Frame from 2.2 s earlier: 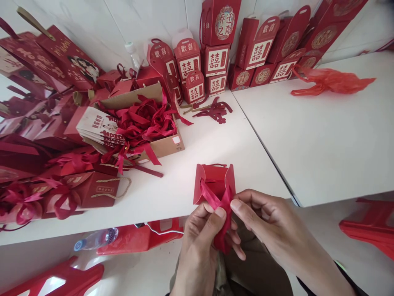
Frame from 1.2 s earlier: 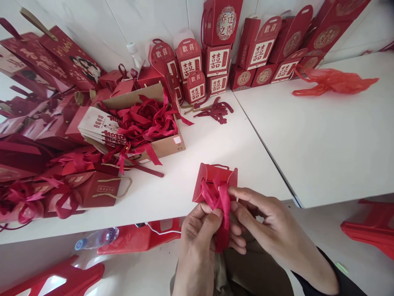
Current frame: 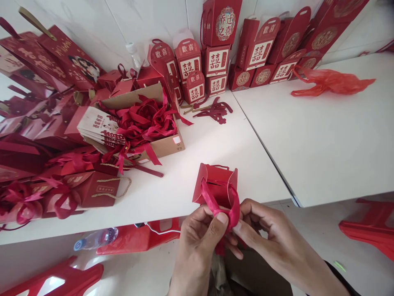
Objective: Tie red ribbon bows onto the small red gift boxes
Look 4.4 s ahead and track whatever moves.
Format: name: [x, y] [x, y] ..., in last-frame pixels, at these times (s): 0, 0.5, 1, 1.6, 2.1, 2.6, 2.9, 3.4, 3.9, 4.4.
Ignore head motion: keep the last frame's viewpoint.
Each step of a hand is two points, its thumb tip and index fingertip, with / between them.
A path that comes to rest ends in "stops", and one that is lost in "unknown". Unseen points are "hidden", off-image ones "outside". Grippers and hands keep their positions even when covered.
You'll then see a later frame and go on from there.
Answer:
small red gift box: [215, 184] [216, 184] [216, 185] [221, 190] [223, 192] [216, 189] [212, 188] [212, 195] stops
red satin ribbon: [226, 214] [226, 215] [223, 216] [229, 212] [203, 189] [214, 182] [233, 168] [215, 182] [198, 183] [214, 181]
left hand: [228, 210]/[230, 219] [223, 209]/[225, 225] [213, 205]/[218, 202] [188, 195]/[191, 213] [149, 174]/[159, 185] [162, 170]/[152, 148] [182, 160]/[184, 149] [219, 159]/[214, 177] [201, 156]/[209, 167] [205, 175]/[210, 169]
right hand: [226, 222]/[234, 233] [217, 259]/[220, 252] unknown

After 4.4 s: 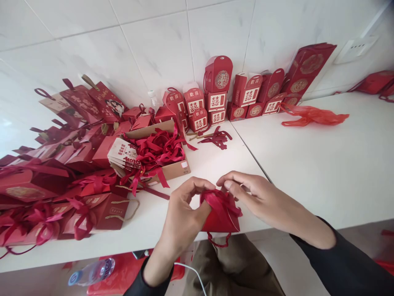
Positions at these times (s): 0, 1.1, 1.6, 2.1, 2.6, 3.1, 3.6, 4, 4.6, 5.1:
small red gift box: [220, 213] [219, 208] [220, 208] [221, 204] stops
red satin ribbon: [220, 202] [215, 202] [219, 204] [215, 202] [215, 197] [217, 198] [232, 200] [233, 205] [226, 201] [223, 199]
left hand: [212, 197]/[216, 192] [183, 202]/[186, 212] [199, 207]/[204, 206] [188, 202]/[194, 209] [184, 201]/[195, 207] [188, 208]/[187, 211] [226, 216]/[223, 195] [226, 217]/[223, 201] [213, 209]/[214, 195] [199, 202]/[200, 203]
right hand: [223, 180]/[217, 190] [248, 191]/[249, 200] [231, 223]/[238, 215] [233, 213]/[238, 211] [241, 189]/[238, 192] [241, 194]/[244, 203] [239, 201]/[240, 208] [238, 206]/[239, 212] [239, 206]/[240, 212] [238, 200]/[238, 207]

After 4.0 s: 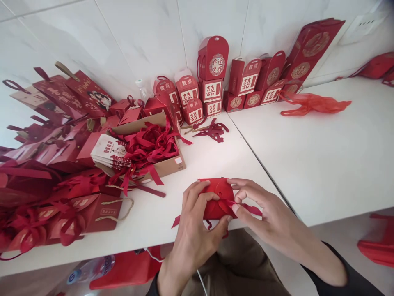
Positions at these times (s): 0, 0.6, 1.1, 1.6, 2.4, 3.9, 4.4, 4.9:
small red gift box: [218, 198] [217, 199] [222, 213] stops
red satin ribbon: [229, 203] [222, 199] [219, 197] [215, 201] [213, 191] [211, 198] stops
left hand: [222, 214]/[219, 199] [208, 208]/[209, 193] [194, 201]/[195, 201] [201, 201]/[203, 195] [212, 190]/[208, 181] [215, 188]/[220, 195] [224, 196]/[229, 204] [220, 189]/[224, 192]
right hand: [235, 204]/[236, 209] [236, 204]/[236, 210] [234, 198]/[235, 205] [231, 195]/[230, 197] [218, 192]/[213, 189] [219, 192]/[210, 189] [217, 190]/[207, 187] [223, 189]/[217, 187]

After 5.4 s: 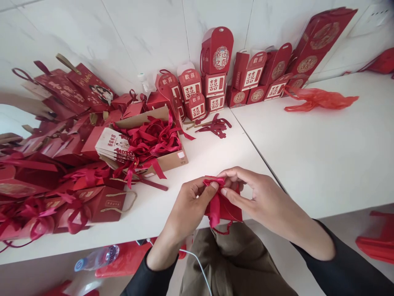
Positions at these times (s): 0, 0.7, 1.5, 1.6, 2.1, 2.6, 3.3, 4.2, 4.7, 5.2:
red satin ribbon: [215, 192] [216, 186] [211, 184] [211, 184] [213, 184] [219, 183] [222, 190] [210, 187] [208, 192] [219, 193]
left hand: [220, 182]/[228, 186] [220, 184]/[227, 184] [219, 193]/[220, 192] [219, 190]/[221, 192] [217, 185]/[222, 193] [217, 181]/[217, 186] [226, 193]/[233, 198] [220, 185]/[221, 184] [216, 193]/[220, 183] [210, 196]/[219, 193]
right hand: [224, 187]/[218, 183] [223, 187]/[215, 182] [218, 189]/[215, 180] [220, 186]/[215, 181] [222, 181]/[220, 184] [229, 176]/[225, 180] [224, 183]/[220, 185] [225, 191]/[217, 186] [222, 191]/[212, 180] [223, 189]/[212, 189]

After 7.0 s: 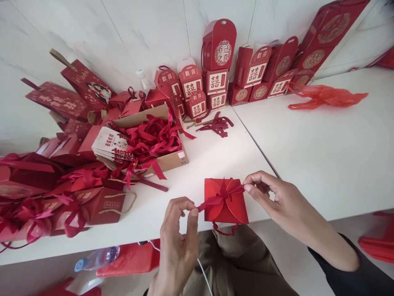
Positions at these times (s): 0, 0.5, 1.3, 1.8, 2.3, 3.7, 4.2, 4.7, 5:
red satin ribbon: [222, 197] [221, 197] [218, 200] [222, 194] [227, 188] [222, 197] [222, 196] [219, 200] [219, 199]
left hand: [193, 209]/[196, 213] [191, 207]/[193, 214] [210, 202]/[214, 203] [198, 200]/[200, 204] [223, 191]/[228, 188] [202, 201]/[205, 205] [209, 215]/[206, 203] [202, 213]/[208, 216] [203, 212]/[208, 214]
right hand: [244, 184]/[245, 190] [244, 183]/[245, 191] [225, 183]/[224, 188] [236, 175]/[233, 179] [235, 178]/[232, 181] [241, 186]/[239, 189] [240, 180]/[237, 177] [240, 167]/[238, 176] [235, 174]/[233, 179]

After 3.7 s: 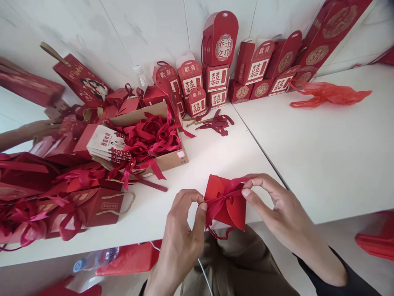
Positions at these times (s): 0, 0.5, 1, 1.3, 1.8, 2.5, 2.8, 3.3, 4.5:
left hand: [202, 203]/[205, 207] [209, 217]/[206, 205] [202, 215]/[208, 218] [203, 214]/[209, 217] [200, 216]/[205, 218] [202, 215]/[207, 216] [197, 220]/[203, 224] [187, 211]/[198, 208] [199, 202]/[200, 206]
right hand: [243, 187]/[241, 190] [242, 181]/[238, 177] [242, 167]/[239, 176] [236, 175]/[234, 180] [243, 173]/[241, 176] [227, 177]/[225, 182] [237, 170]/[236, 180] [243, 177]/[240, 181] [244, 195]/[241, 195]

